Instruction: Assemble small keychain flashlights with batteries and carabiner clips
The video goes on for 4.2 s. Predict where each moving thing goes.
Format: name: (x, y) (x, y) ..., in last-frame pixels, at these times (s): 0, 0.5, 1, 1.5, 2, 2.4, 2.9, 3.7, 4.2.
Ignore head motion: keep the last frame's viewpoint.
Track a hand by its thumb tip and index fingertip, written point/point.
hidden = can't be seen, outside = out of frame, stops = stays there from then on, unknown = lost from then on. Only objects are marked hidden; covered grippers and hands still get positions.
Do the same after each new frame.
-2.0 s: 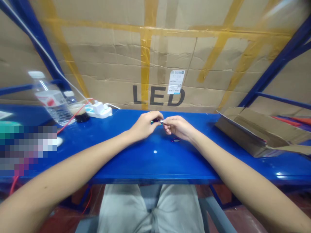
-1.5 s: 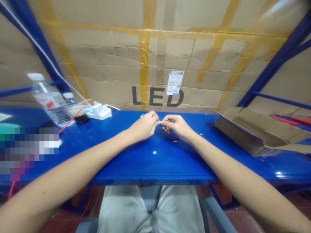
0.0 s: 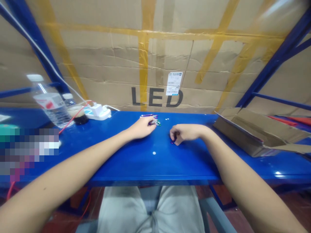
purple flashlight body: (152, 122) (156, 128) (155, 126) (154, 121) (154, 122) (153, 120) (153, 119) (154, 122) (154, 122)
purple end cap with carabiner clip: (173, 142) (162, 128) (161, 124) (161, 125) (159, 123) (160, 121) (159, 122) (160, 124) (160, 124)
left hand: (155, 125)/(154, 127) (161, 130)/(159, 131) (162, 127)/(157, 130) (154, 123)/(160, 125) (155, 123)/(159, 126) (156, 122)/(160, 123) (157, 120)/(158, 125) (156, 123)/(159, 127) (155, 123)/(159, 127)
right hand: (177, 145)/(174, 142) (162, 131)/(163, 130) (158, 124)/(162, 127) (159, 126)/(161, 127) (160, 125)/(161, 129) (162, 122)/(161, 128) (161, 123)/(159, 126) (162, 126)/(162, 126) (161, 126)/(163, 127)

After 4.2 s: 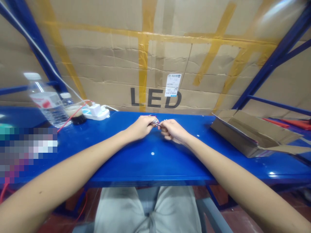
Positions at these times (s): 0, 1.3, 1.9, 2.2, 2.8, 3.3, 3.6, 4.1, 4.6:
left hand: (154, 124)/(158, 128) (158, 119)/(155, 123) (157, 121)/(154, 126) (156, 120)/(154, 124) (155, 120)/(154, 124) (154, 113)/(150, 121) (156, 122)/(157, 124) (156, 125)/(156, 126) (156, 125)/(155, 128)

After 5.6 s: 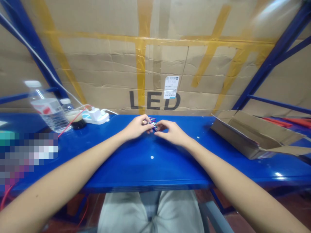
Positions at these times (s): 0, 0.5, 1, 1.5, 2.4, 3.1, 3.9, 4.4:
purple flashlight body: (151, 124) (153, 126) (153, 129) (155, 129) (155, 127) stops
purple end cap with carabiner clip: (156, 128) (158, 128) (159, 130) (162, 128) stops
left hand: (155, 126)/(151, 124) (152, 117)/(154, 124) (142, 114)/(154, 123) stops
right hand: (156, 132)/(155, 128) (159, 128)/(156, 128) (157, 130)/(153, 130) (159, 128)/(156, 130) (160, 127)/(156, 128) (161, 127)/(156, 128) (161, 127)/(156, 127) (158, 127)/(155, 126)

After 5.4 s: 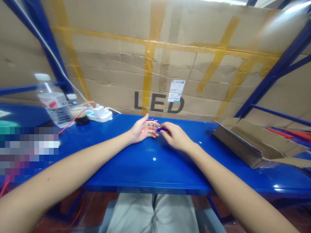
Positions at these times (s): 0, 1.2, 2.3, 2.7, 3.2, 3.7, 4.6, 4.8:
purple flashlight body: (160, 129) (151, 134) (149, 130) (149, 130) (149, 130) (150, 131) (156, 136) (156, 134)
purple end cap with carabiner clip: (167, 131) (159, 133) (158, 131) (158, 131) (158, 131) (158, 130) (164, 136) (164, 135)
left hand: (148, 113)/(159, 125) (148, 135)/(144, 134) (134, 123)/(132, 124) (134, 122)/(132, 123) (148, 126)/(148, 127) (150, 132)/(149, 132) (154, 137)/(157, 136) (155, 136)/(157, 135)
right hand: (162, 131)/(159, 130) (161, 134)/(158, 135) (176, 130)/(175, 131) (176, 130)/(175, 131) (176, 130)/(175, 132) (175, 131)/(173, 133) (164, 139)/(165, 137) (163, 137)/(167, 136)

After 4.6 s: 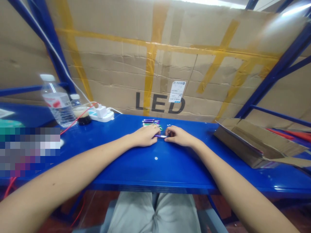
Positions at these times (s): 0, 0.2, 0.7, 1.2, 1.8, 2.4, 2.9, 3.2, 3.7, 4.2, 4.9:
purple flashlight body: (157, 136) (158, 134) (160, 134) (157, 132) (150, 131) hidden hidden hidden hidden hidden hidden
left hand: (156, 137)/(158, 136) (156, 136)/(159, 135) (161, 134)/(158, 136) (159, 129)/(156, 135) (154, 134)/(157, 135) (150, 133)/(153, 136) (149, 132)/(154, 134) (148, 131)/(152, 133) (147, 127)/(149, 128) (144, 129)/(142, 130) (157, 130)/(156, 129)
right hand: (165, 139)/(167, 137) (164, 137)/(169, 136) (165, 136)/(166, 136) (166, 131)/(167, 133) (166, 136)/(166, 137) stops

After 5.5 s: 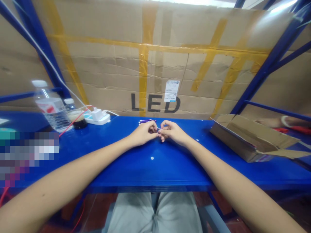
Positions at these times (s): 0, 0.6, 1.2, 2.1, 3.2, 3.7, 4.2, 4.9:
purple end cap with carabiner clip: (159, 131) (156, 133) (158, 134) (161, 134) (160, 138) stops
left hand: (159, 134)/(156, 131) (152, 135)/(151, 137) (154, 134)/(154, 136) (147, 125)/(147, 126) (140, 132)/(138, 130) (140, 130)/(138, 130) (145, 128)/(146, 130) (145, 125)/(148, 125)
right hand: (158, 131)/(162, 128) (159, 134)/(156, 135) (160, 135)/(156, 137) (161, 134)/(163, 135) (165, 131)/(164, 133) (166, 133)/(163, 131) (166, 133)/(164, 133) (164, 128)/(158, 126)

